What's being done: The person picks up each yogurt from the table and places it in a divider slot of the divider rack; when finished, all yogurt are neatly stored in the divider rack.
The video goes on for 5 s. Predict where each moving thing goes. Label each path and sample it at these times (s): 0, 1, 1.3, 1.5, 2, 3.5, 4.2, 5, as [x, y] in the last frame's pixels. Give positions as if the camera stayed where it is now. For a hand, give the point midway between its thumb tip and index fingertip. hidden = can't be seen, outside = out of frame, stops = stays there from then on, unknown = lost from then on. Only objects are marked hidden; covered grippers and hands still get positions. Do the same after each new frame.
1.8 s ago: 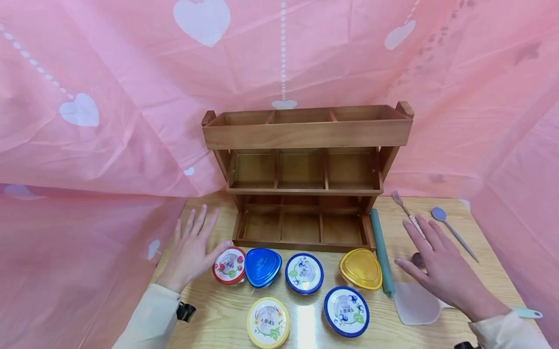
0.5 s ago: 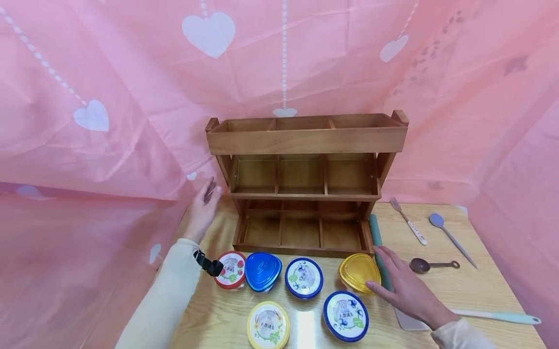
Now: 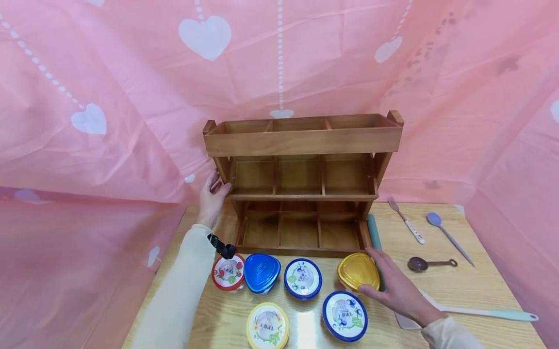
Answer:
yogurt cup with yellow triangular lid: [359, 273] [358, 272] [358, 272] [358, 272] [357, 273] [356, 228] [348, 227] [345, 227]
right hand: [369, 268] [366, 270] [365, 269] [365, 269] [365, 268] [370, 223] [359, 221] [355, 221]

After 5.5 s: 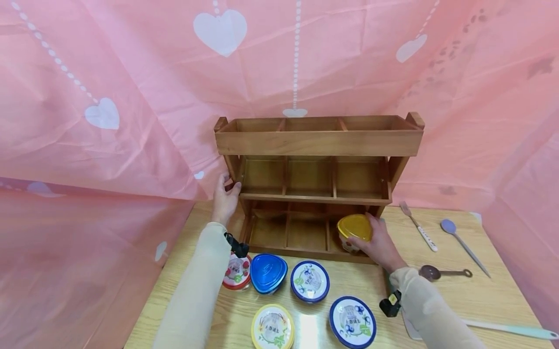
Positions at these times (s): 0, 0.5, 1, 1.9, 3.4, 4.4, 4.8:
round blueberry yogurt cup with blue rim: [353, 322] [353, 322] [353, 322] [353, 322] [352, 322] [363, 313] [365, 292]
right hand: [366, 224] [374, 230] [381, 259] [368, 311] [364, 318] [375, 309] [380, 290]

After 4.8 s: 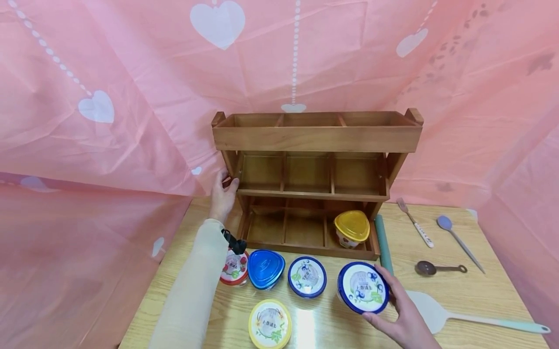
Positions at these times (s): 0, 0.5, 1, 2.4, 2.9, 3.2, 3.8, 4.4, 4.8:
round blueberry yogurt cup with blue rim: [362, 288] [349, 255] [333, 235] [304, 227] stops
right hand: [377, 286] [365, 255] [348, 235] [320, 225] [321, 226] [321, 227] [324, 232] [325, 246] [325, 263]

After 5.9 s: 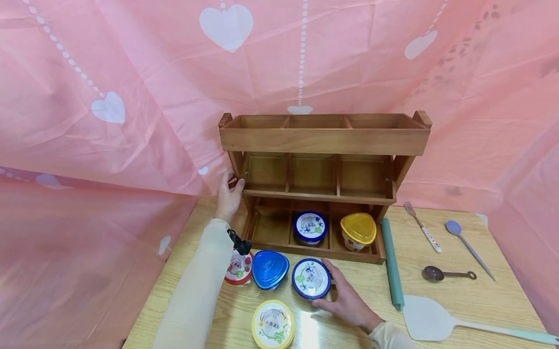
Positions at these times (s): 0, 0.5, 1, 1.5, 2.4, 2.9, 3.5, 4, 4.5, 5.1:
round blueberry yogurt cup with blue rim: [311, 278] [311, 279] [312, 279] [321, 262] [300, 232] [282, 222] [273, 219] [266, 220] [266, 225] [264, 226]
right hand: [326, 279] [325, 278] [326, 278] [335, 262] [314, 231] [297, 220] [287, 217] [279, 220] [279, 224] [279, 226]

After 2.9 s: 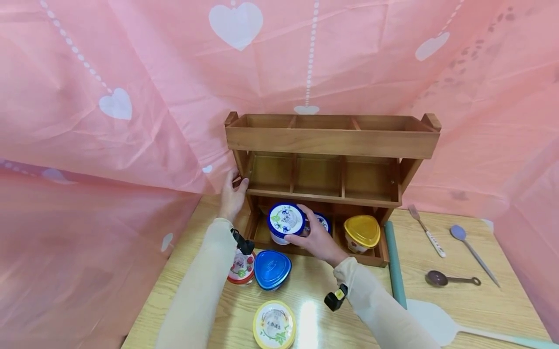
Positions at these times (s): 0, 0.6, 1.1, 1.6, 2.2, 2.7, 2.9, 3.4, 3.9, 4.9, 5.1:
round blueberry yogurt cup with blue rim: [286, 222] [276, 219] [269, 220] [269, 225] stops
right hand: [301, 221] [290, 217] [282, 220] [282, 224] [282, 226] [286, 229] [289, 230] [292, 246] [289, 259] [281, 265] [282, 265]

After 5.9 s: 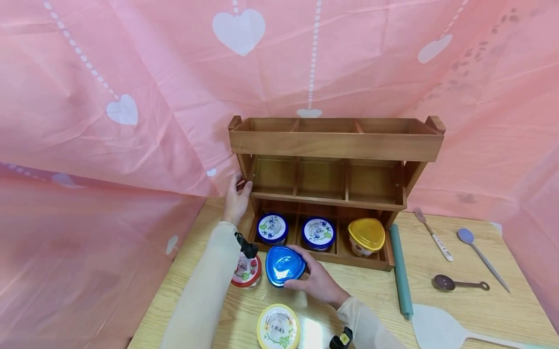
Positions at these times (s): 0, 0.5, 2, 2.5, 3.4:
yogurt cup with blue triangular lid: [285, 266] [306, 252] [385, 188] [379, 185] [378, 185]
right hand: [295, 263] [318, 250] [401, 191] [394, 186] [393, 185]

